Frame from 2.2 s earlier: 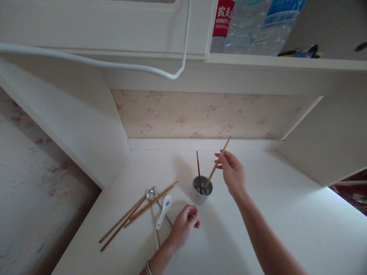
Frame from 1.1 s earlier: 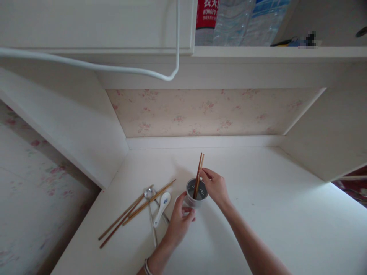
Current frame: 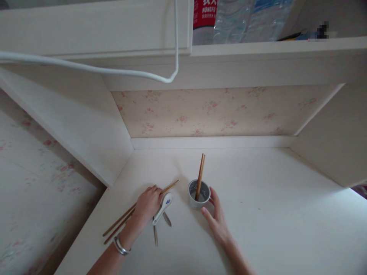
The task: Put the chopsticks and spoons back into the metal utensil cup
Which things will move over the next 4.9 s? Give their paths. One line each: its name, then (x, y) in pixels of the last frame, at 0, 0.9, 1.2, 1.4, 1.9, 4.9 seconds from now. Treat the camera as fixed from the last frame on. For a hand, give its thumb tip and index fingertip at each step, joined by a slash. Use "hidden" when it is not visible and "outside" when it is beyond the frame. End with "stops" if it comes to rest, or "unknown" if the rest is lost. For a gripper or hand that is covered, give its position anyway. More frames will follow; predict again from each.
light wooden chopstick: (159, 194) (167, 169) (178, 157) (190, 158) (197, 174) hidden
light wooden chopstick: (149, 204) (149, 204) (149, 204) (149, 204) (149, 204) (164, 174)
left hand: (161, 194)/(162, 196) (169, 170)/(168, 170) (180, 156)/(179, 156) (193, 155)/(193, 155) (199, 171)/(201, 174) (195, 206)/(195, 193)
right hand: (203, 207)/(210, 189) (199, 208)/(207, 189) (196, 210)/(206, 189) (197, 209)/(206, 188) (197, 207)/(204, 189) (162, 180)/(155, 178)

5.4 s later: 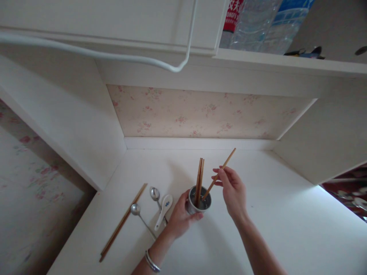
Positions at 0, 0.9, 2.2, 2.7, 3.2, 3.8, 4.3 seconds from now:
light wooden chopstick: (219, 173) (203, 184) hidden hidden hidden hidden hidden
light wooden chopstick: (123, 219) (123, 219) (127, 212) (140, 173) (196, 171) (200, 181) (199, 183)
left hand: (204, 217)/(196, 190) (204, 217)/(196, 190) (134, 209)/(130, 212) (142, 176)/(139, 174) (197, 173)/(196, 171) (198, 186)/(198, 186) (199, 189)/(198, 185)
right hand: (221, 170)/(218, 168) (206, 189)/(205, 178) unknown

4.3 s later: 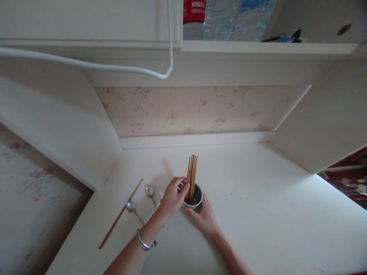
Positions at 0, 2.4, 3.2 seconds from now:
brown wooden chopstick: (121, 214) (194, 168) (191, 180)
left hand: (188, 184)/(188, 181) (196, 217)/(190, 186) (196, 216)/(189, 187)
right hand: (187, 208)/(193, 187) (204, 167)/(197, 169) (195, 175)/(193, 179)

